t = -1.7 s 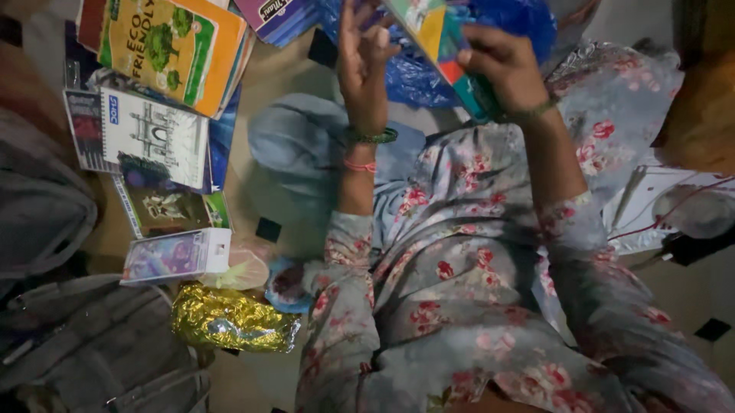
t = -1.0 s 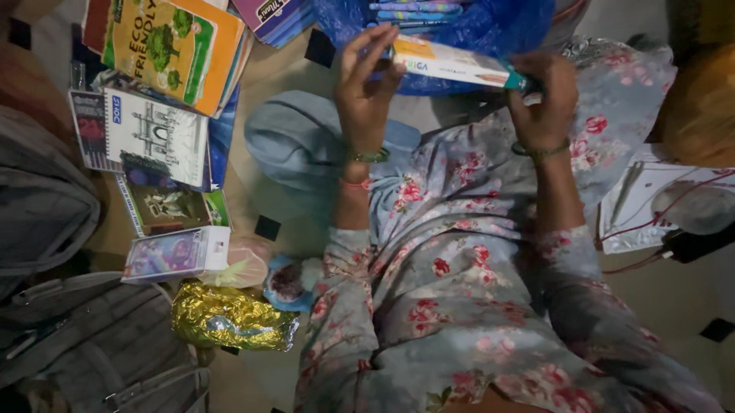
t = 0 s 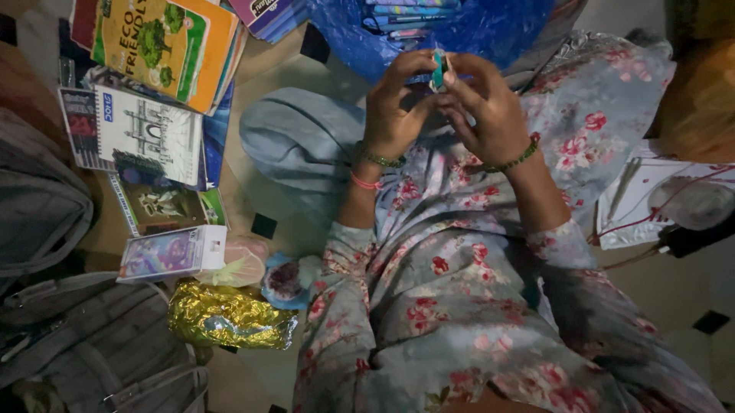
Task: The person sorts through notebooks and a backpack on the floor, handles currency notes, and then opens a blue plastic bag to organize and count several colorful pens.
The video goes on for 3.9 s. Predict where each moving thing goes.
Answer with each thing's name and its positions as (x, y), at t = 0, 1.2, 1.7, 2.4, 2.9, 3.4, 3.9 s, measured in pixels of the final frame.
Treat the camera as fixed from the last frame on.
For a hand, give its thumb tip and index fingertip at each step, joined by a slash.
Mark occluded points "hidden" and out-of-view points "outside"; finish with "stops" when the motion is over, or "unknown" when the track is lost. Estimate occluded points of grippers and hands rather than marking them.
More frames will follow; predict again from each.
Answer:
Apsara pencil box: (441, 80) (438, 91) (439, 95) (436, 106) (426, 105) (418, 109) (417, 107)
left hand: (447, 96)/(432, 63) (445, 98)/(428, 70) (440, 98)/(428, 73) (437, 110)/(422, 73) (425, 117)/(422, 79) (413, 122)/(411, 86) (415, 117)/(411, 81)
right hand: (447, 107)/(443, 74) (444, 98)/(453, 79) (444, 83)/(455, 70) (438, 101)/(436, 83) (425, 110)/(434, 76) (419, 113)/(422, 91) (420, 118)/(422, 87)

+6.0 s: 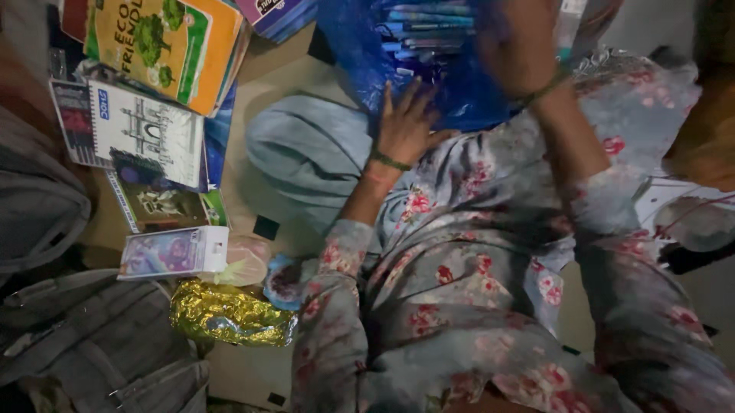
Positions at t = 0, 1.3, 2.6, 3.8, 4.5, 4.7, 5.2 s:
blue plastic bag: (427, 55) (440, 58) stops
bunch of blue-capped pens: hidden hidden (412, 53) (398, 68) (387, 63) stops
left hand: (453, 134)/(439, 112) (399, 69)/(394, 55) (389, 62)/(383, 49) (396, 74)/(383, 58) (397, 66)/(408, 62) stops
right hand: (467, 50)/(460, 36) (455, 53)/(459, 36) (435, 75)/(441, 72) (440, 38)/(449, 29) (419, 97)/(424, 94) (437, 64)/(436, 54) (429, 52)/(432, 40)

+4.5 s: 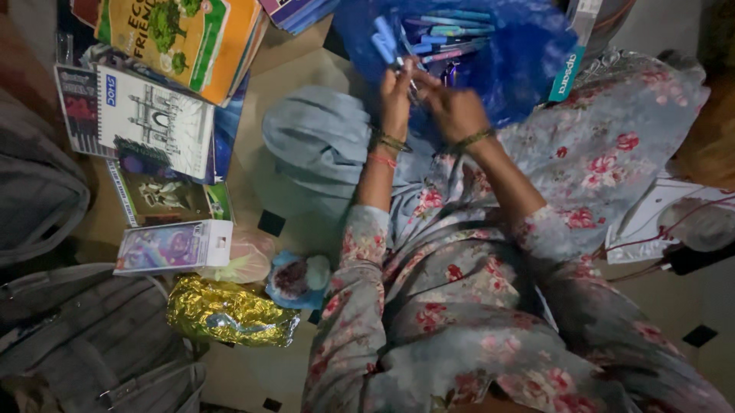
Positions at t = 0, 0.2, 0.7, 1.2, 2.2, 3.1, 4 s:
bunch of blue-capped pens: (397, 57) (395, 51) (398, 54) (399, 48) (432, 68) (447, 81) (405, 66)
left hand: (408, 61)/(418, 58) (404, 62)/(410, 61) (405, 63)/(415, 62) (408, 60)/(416, 52) (438, 73)/(444, 64) (454, 90)/(460, 80) (412, 67)/(411, 62)
right hand: (429, 92)/(433, 90) (447, 61)/(446, 51) (438, 50)/(441, 39) (472, 28)/(470, 15) (468, 59)/(479, 26) (462, 36)/(478, 9) (492, 31)/(493, 16)

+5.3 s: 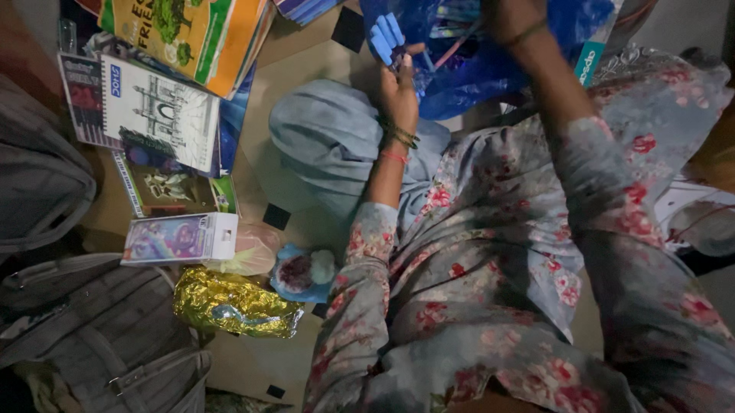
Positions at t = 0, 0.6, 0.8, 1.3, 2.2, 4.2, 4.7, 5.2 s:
bunch of blue-capped pens: (397, 53) (398, 49) (399, 47) (417, 59) (411, 61) (387, 61) stops
left hand: (406, 60)/(403, 43) (407, 54)/(410, 45) (407, 52)/(409, 41) (424, 56)/(429, 41) (421, 54)/(430, 48) (387, 55)/(392, 34) (391, 54)/(398, 34) (394, 56)/(400, 37)
right hand: (487, 4)/(488, 4) (483, 11)/(489, 12) (492, 31)/(501, 31) (450, 56)/(450, 36) (507, 49)/(507, 41) unknown

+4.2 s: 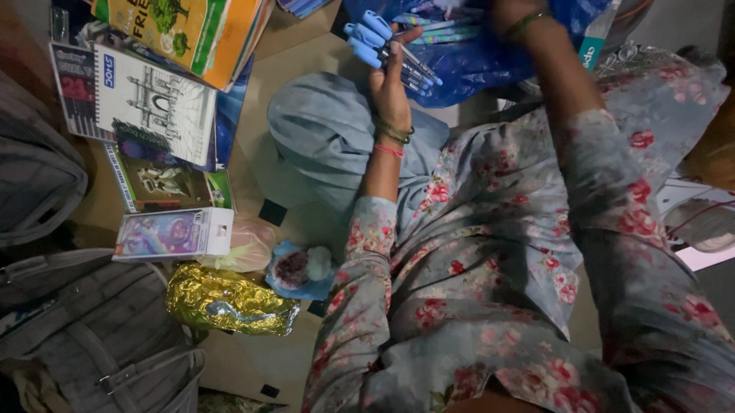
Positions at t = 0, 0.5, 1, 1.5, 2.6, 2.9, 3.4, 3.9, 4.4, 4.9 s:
bunch of blue-capped pens: (393, 54) (396, 54) (397, 55) (396, 50) (395, 53) (394, 55) (390, 55) (409, 53) (406, 55) (400, 59)
mint green patterned pens: hidden hidden hidden hidden hidden (443, 24) (470, 18) (480, 24) (465, 40) (461, 25)
left hand: (393, 48)/(398, 28) (397, 46)/(404, 28) (400, 48)/(406, 30) (399, 46)/(405, 28) (400, 48)/(401, 30) (398, 49)/(399, 31) (392, 48)/(395, 27) (417, 49)/(425, 35) (413, 50)/(416, 37) (403, 51)/(404, 36)

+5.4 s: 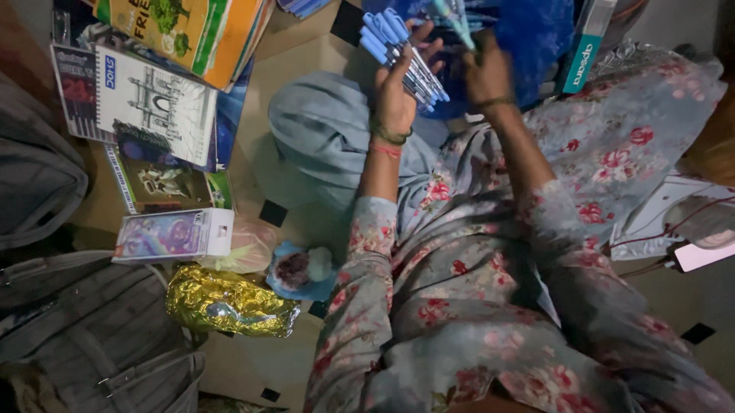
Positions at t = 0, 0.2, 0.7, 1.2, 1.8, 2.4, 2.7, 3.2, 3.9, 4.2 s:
blue plastic bag: (478, 44) (478, 44) (478, 44) (474, 42) (389, 38) (390, 48) stops
bunch of blue-capped pens: (404, 60) (409, 62) (416, 65) (404, 67) (362, 63) (546, 89) (547, 116) (570, 84) (537, 69) (546, 35)
mint green patterned pens: (455, 21) (462, 18) (474, 41) (443, 30) hidden hidden hidden hidden hidden hidden
left hand: (405, 52)/(409, 24) (414, 57)/(417, 28) (423, 61)/(428, 37) (411, 59)/(416, 44) (380, 62)/(373, 47) (559, 94)/(578, 86) (577, 120)/(587, 117) (550, 113)/(555, 102) (484, 10)/(483, 1) outside
right hand: (468, 52)/(476, 38) (482, 49)/(490, 35) (466, 83)/(459, 70) (466, 48)/(468, 28) (413, 76)/(418, 36) (586, 40)/(587, 12) (563, 67)/(577, 63) (619, 25)/(615, 41) (548, 86)/(535, 92) (548, 64)/(541, 80)

